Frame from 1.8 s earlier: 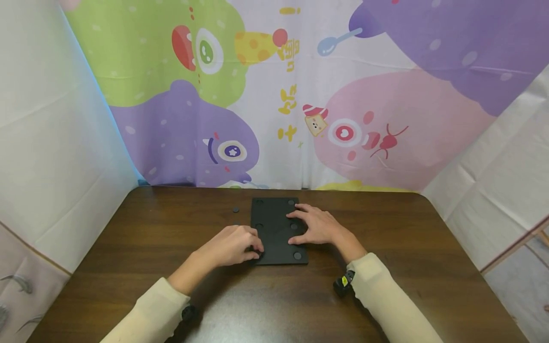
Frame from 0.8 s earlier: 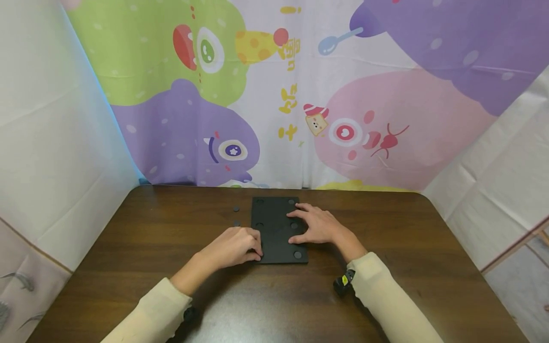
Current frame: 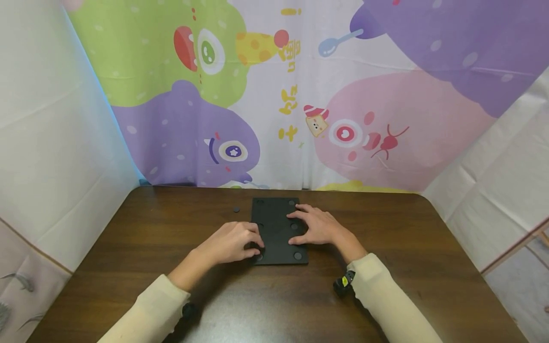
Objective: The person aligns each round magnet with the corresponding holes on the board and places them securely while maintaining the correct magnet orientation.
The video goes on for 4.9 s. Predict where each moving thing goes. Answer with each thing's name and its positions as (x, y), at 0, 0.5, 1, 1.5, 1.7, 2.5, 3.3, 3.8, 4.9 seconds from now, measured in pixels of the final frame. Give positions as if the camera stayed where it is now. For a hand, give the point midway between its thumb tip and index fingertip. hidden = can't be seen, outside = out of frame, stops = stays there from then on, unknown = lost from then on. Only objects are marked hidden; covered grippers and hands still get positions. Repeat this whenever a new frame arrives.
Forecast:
left hand: (259, 247) (254, 237) (247, 231) (243, 227) (242, 226) (237, 223) stops

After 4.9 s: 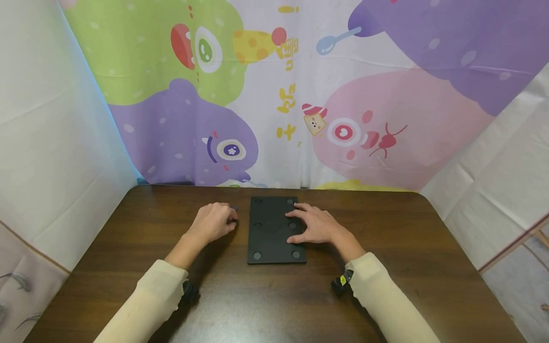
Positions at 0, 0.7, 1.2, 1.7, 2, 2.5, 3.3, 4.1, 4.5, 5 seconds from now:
round dark magnet: (235, 221) (241, 221) (247, 218) (255, 219) (257, 222) hidden hidden hidden (258, 225) (258, 225)
left hand: (234, 220) (240, 219) (246, 217) (253, 217) (256, 220) (258, 223) (258, 223) (258, 218) (255, 213) (249, 208)

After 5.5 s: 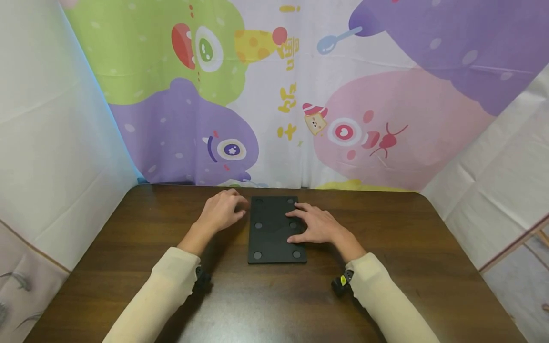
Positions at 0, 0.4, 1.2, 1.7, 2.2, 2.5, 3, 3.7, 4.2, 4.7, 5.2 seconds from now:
round dark magnet: hidden (235, 208) (235, 208) (236, 209) (236, 209) (236, 209) (235, 208) (238, 204) (243, 201) (247, 200) (252, 199)
left hand: (244, 206) (240, 205) (238, 207) (237, 208) (237, 208) (236, 209) (235, 208) (238, 202) (242, 199) (246, 197) (251, 197)

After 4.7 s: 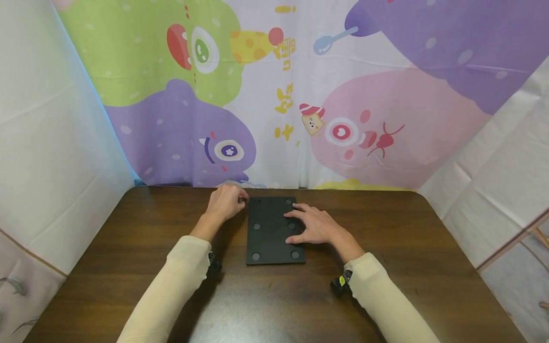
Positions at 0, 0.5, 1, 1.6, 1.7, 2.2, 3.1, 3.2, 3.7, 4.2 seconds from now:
round dark magnet: (245, 201) (250, 200) (255, 199) hidden hidden hidden hidden hidden hidden (257, 203)
left hand: (244, 198) (249, 198) (254, 197) (257, 199) stops

